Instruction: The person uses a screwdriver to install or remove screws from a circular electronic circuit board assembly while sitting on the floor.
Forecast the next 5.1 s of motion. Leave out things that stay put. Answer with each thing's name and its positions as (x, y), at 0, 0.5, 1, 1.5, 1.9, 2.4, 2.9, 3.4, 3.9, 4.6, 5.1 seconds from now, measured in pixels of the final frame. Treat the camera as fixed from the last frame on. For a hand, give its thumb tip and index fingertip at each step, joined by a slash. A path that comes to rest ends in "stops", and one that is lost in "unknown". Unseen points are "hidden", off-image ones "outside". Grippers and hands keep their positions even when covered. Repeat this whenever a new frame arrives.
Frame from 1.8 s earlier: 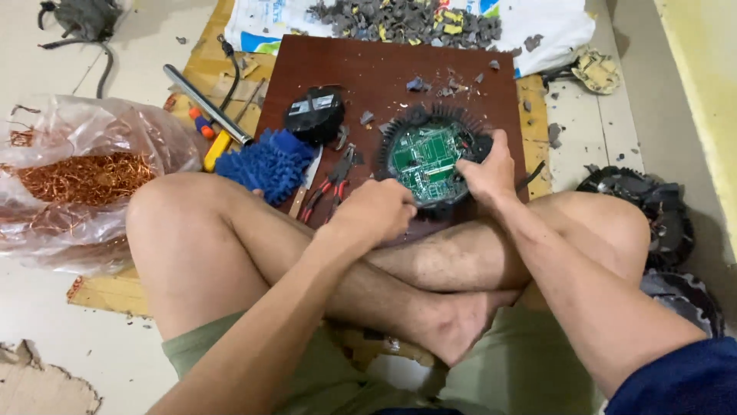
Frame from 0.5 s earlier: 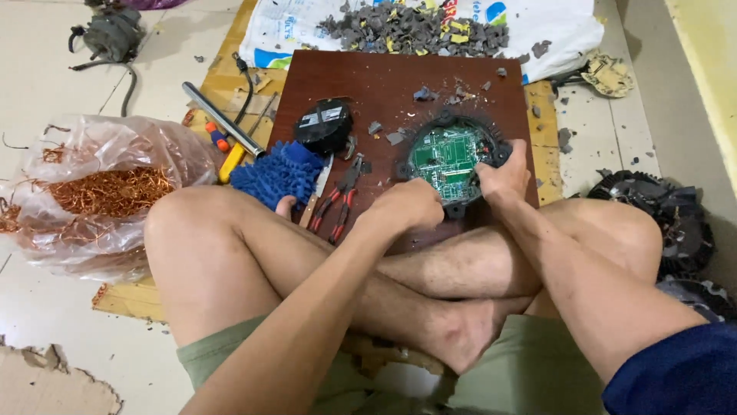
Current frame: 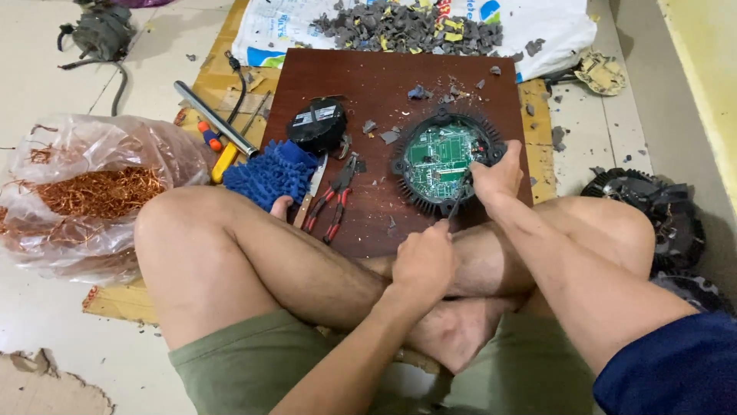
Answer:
round black finned housing with green circuit board: (446, 163) (440, 166) (440, 163) (438, 171) (433, 182) (451, 156) (440, 162) (443, 166) (447, 161) (444, 167) (446, 159)
screwdriver with blue handle: (451, 214) (445, 213) (407, 203) (396, 202) (394, 223) (410, 219) (409, 216) (434, 214) (432, 226) (418, 224) (427, 221)
left hand: (444, 239)/(446, 234) (439, 237)/(435, 240) (401, 225)/(400, 225) (386, 209)/(393, 213) (383, 237)/(394, 233) (394, 232)/(406, 226) (396, 225)/(405, 224) (421, 231)/(420, 230) (417, 234)/(421, 237) (405, 238)/(412, 237) (421, 244)/(429, 240)
right hand: (476, 164)/(497, 147) (469, 165)/(489, 147) (466, 166)/(489, 147) (461, 151)/(494, 157) (436, 151)/(472, 148) (476, 157)/(497, 146) (474, 156)/(486, 140) (479, 158)/(487, 148) (483, 153)/(490, 145) (456, 122)/(482, 127) (471, 115)/(490, 136)

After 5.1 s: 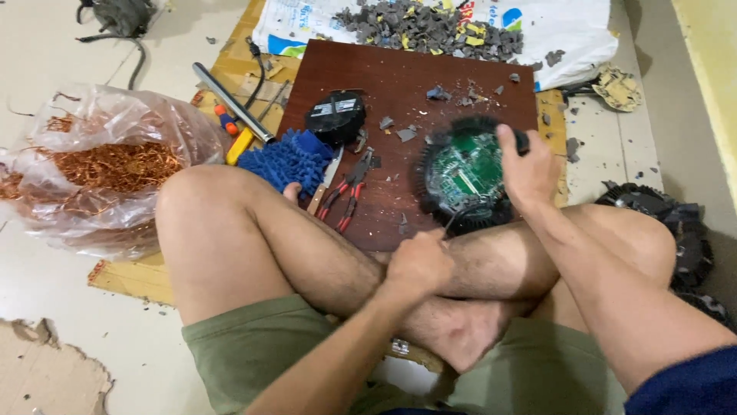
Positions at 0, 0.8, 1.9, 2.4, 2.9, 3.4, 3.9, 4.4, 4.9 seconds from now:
round black finned housing with green circuit board: (469, 169) (479, 181) (480, 177) (484, 171) (484, 165) (477, 167) (474, 171) (489, 162) (486, 163)
screwdriver with blue handle: (446, 227) (452, 237) (443, 231) (463, 223) (453, 218) (438, 218) (439, 209) (458, 216) (425, 211)
left hand: (439, 248)/(445, 245) (444, 274)/(444, 250) (422, 262)/(437, 234) (471, 246)/(462, 229) (449, 227)/(446, 223) (433, 228)/(438, 224) (428, 214)/(421, 216) (456, 221)/(452, 218) (409, 222)/(417, 222)
right hand: (499, 129)/(514, 151) (513, 144)/(521, 170) (511, 142)/(526, 166) (525, 139)/(538, 161) (510, 156)/(534, 150) (512, 162)/(526, 147) (512, 165)/(523, 150) (525, 168)/(545, 150) (521, 163)/(536, 151)

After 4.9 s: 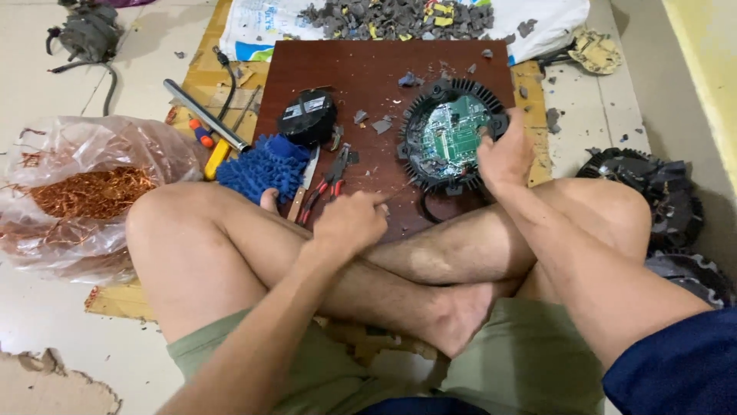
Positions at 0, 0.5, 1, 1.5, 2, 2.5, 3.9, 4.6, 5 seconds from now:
round black finned housing with green circuit board: (451, 136) (438, 149) (435, 152) (435, 148) (417, 140) (427, 139) (432, 159) (426, 154) (426, 154)
screwdriver with blue handle: (393, 195) (384, 191) (375, 187) (373, 194) (356, 165) (377, 179) (385, 190) (386, 193) (388, 197)
left hand: (377, 209)/(388, 208) (391, 198)/(388, 201) (352, 191)/(360, 186) (349, 199)/(343, 202) (365, 181)/(358, 193) (373, 196)/(370, 200) (370, 206)/(357, 218) (371, 210)/(361, 220) (375, 210)/(364, 219)
right hand: (486, 130)/(500, 115) (467, 139)/(479, 126) (464, 139)/(474, 124) (464, 135)/(474, 124) (433, 159)/(426, 154) (408, 201)/(420, 186) (458, 183)/(448, 168) (468, 139)/(458, 126) (573, 116)/(594, 121)

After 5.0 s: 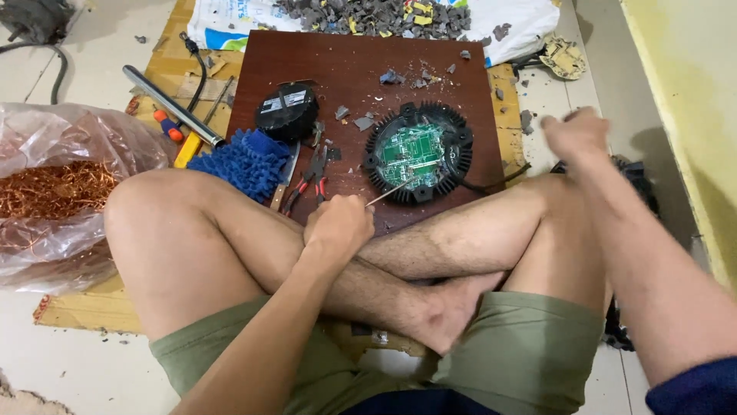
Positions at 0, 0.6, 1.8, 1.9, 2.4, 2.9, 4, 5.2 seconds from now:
round black finned housing with green circuit board: (417, 153) (405, 170) (406, 173) (406, 173) (404, 171) (402, 174) (397, 179) (397, 180)
screwdriver with blue handle: (379, 198) (394, 205) (415, 213) (414, 225) (417, 215) (406, 204) (387, 195) (400, 181)
left hand: (366, 212)/(354, 221) (384, 217)/(394, 209) (411, 217)/(420, 209) (407, 224)/(413, 216) (415, 232)/(415, 220) (397, 219)/(406, 210) (374, 214)/(386, 204) (393, 207)/(398, 196)
right hand: (550, 124)/(568, 130) (438, 166)/(444, 138) (442, 168)/(452, 139) (440, 168)/(450, 138) (437, 166)/(448, 135) (439, 169)/(448, 138) (415, 162)/(430, 149) (432, 175)/(448, 143)

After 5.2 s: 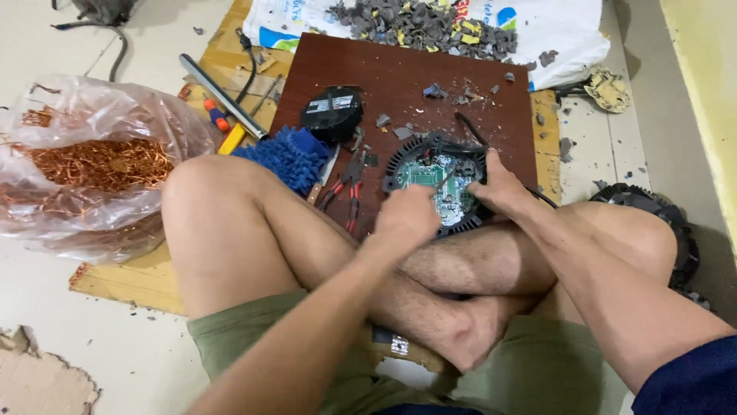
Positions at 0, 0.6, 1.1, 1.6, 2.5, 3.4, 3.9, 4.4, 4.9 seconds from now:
left hand: (431, 210)/(436, 200) (436, 179)/(443, 186) (438, 193)/(447, 205) (433, 215)/(436, 197) (418, 206)/(427, 200) (433, 191)/(441, 187) (434, 207)/(440, 200) (426, 189)/(425, 181) (458, 209)/(450, 213)

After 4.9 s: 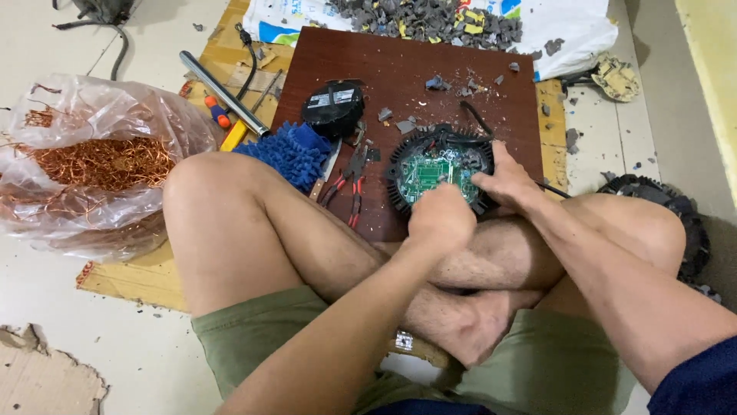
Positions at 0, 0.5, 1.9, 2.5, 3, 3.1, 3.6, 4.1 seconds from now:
screwdriver with blue handle: (450, 180) (448, 188) (444, 189) (442, 189) (435, 187) (435, 188) (445, 180) (443, 176)
left hand: (458, 206)/(450, 210) (440, 188)/(443, 192) (430, 215)/(436, 211) (423, 221)/(437, 197) (419, 214)/(429, 197) (426, 209)/(434, 198) (433, 200)/(438, 187) (431, 195)/(437, 193)

